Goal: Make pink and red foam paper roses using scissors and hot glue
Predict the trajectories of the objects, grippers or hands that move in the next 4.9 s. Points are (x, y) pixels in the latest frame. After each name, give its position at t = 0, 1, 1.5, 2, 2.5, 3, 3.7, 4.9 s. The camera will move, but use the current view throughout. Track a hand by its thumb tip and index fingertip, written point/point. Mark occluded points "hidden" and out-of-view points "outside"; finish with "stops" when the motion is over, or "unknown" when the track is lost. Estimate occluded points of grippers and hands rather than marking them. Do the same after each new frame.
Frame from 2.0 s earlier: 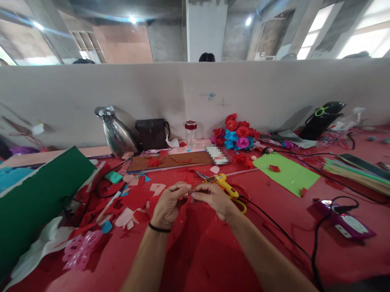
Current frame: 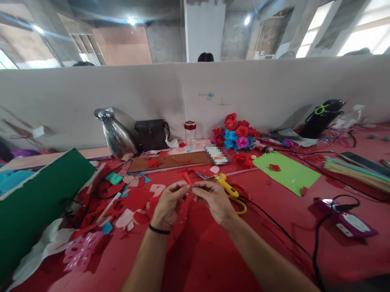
thin stem with red paper tip: (190, 189) (190, 190) (190, 190) (190, 190) (189, 191) (190, 190) (190, 190) (189, 199)
right hand: (193, 190)/(193, 186) (190, 191)/(190, 192) (189, 191)/(189, 194) (188, 191)/(188, 195) (188, 193)/(188, 197) (190, 192)/(191, 195) (189, 192)/(191, 194) (193, 190)/(196, 203)

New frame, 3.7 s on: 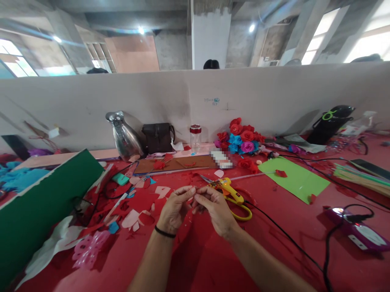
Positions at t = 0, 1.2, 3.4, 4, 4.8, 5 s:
thin stem with red paper tip: (195, 193) (194, 202) (193, 222) (196, 208) stops
left hand: (196, 192)/(194, 192) (196, 191)/(194, 189) (174, 183)/(171, 185) (187, 182)/(188, 189) (195, 189)/(192, 191) (195, 190)/(190, 192)
right hand: (194, 194)/(196, 196) (198, 193)/(201, 206) (183, 209)/(190, 213) (188, 200)/(193, 204) (188, 203)/(190, 205) (187, 204)/(190, 207)

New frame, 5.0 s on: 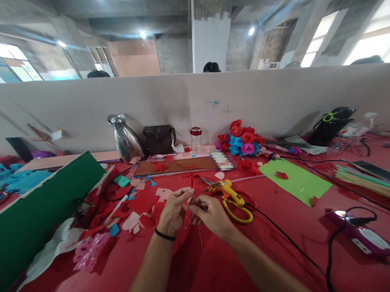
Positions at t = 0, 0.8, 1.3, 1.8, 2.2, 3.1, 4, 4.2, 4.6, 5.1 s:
thin stem with red paper tip: (196, 211) (192, 203) (193, 210) (194, 211) (196, 214) (195, 210) (225, 198) (211, 205) (194, 202) (191, 203)
left hand: (195, 192)/(191, 194) (192, 192)/(188, 195) (180, 192)/(180, 193) (181, 183)/(183, 177) (183, 186)/(179, 183) (174, 185)/(170, 186) (150, 188)/(151, 183) unknown
right hand: (188, 207)/(191, 209) (186, 207)/(190, 212) (186, 207)/(190, 212) (186, 207)/(190, 213) (187, 206)/(191, 212) (188, 203)/(192, 209) (226, 183)/(224, 186) (209, 189)/(208, 193) (190, 201)/(191, 208) (187, 206)/(188, 213)

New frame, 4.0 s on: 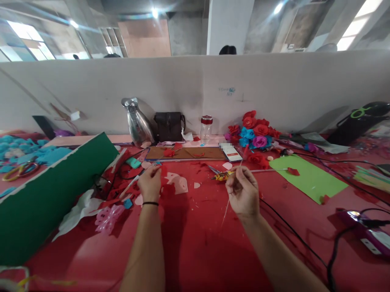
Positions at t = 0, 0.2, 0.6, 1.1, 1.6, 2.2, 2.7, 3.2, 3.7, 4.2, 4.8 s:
thin stem with red paper tip: (233, 185) (219, 190) (202, 187) (199, 186) (199, 186) (196, 189) (192, 191) (141, 211) (145, 197) (182, 215) (181, 211)
red paper petal piece: hidden hidden hidden hidden hidden hidden hidden (168, 192) (169, 186) (204, 191) (196, 204)
right hand: (236, 170)/(233, 173) (218, 175)/(217, 179) (198, 185)/(198, 192) (195, 189)/(195, 196) (195, 189)/(194, 193) (195, 190)/(195, 195) (191, 199)/(190, 202) (176, 219)/(180, 228) (176, 187)/(174, 188) (206, 184)/(206, 184) (197, 202)/(195, 193)

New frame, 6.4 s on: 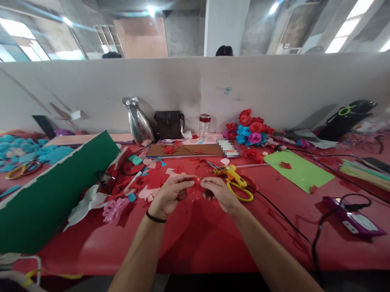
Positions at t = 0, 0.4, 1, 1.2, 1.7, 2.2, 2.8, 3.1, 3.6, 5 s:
thin stem with red paper tip: (186, 201) (193, 207) (187, 200) (185, 205) (181, 208) (181, 210) (181, 212) (182, 212) (182, 210) (200, 176)
red paper petal piece: (197, 187) (200, 188) (200, 186) (198, 189) (196, 183) (196, 183) (198, 183) (198, 183) (199, 182) (220, 167)
yellow hot glue gun: (234, 176) (234, 176) (232, 173) (232, 172) (229, 169) (224, 174) (219, 180) (218, 180) (221, 177) (239, 164)
left hand: (196, 183)/(195, 180) (198, 183)/(192, 186) (202, 183)/(195, 185) (202, 183)/(195, 185) (198, 177)/(195, 181) (196, 179)/(193, 181) (197, 181)/(193, 182) (197, 182)/(193, 183) (198, 180)/(192, 183) (208, 169)/(206, 169)
right hand: (200, 183)/(203, 191) (202, 187)/(203, 186) (231, 177)/(235, 176) (231, 178)/(236, 179) (231, 180)/(229, 175) (221, 181)/(221, 175) (218, 187)/(220, 179) (218, 186)/(219, 178) (220, 185)/(220, 177) (223, 162)/(221, 166)

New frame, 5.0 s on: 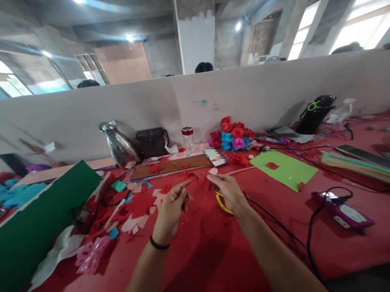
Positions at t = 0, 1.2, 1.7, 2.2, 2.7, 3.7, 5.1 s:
thin stem with red paper tip: (185, 197) (199, 197) (199, 197) (191, 202) (189, 205) (186, 205) (184, 207)
red paper petal piece: (203, 184) (205, 187) (204, 186) (192, 184) (188, 185) (186, 185) (183, 190)
left hand: (191, 188)/(191, 187) (203, 199)/(199, 193) (202, 199)/(199, 194) (191, 192)/(186, 189) (180, 196)/(181, 194) (179, 194)/(179, 194) (182, 198)/(180, 199)
right hand: (207, 177)/(206, 180) (208, 179)/(210, 184) (209, 177)/(211, 183) (190, 206)/(188, 201) (189, 206)/(187, 208) (188, 207)/(187, 210) (188, 212)/(186, 215)

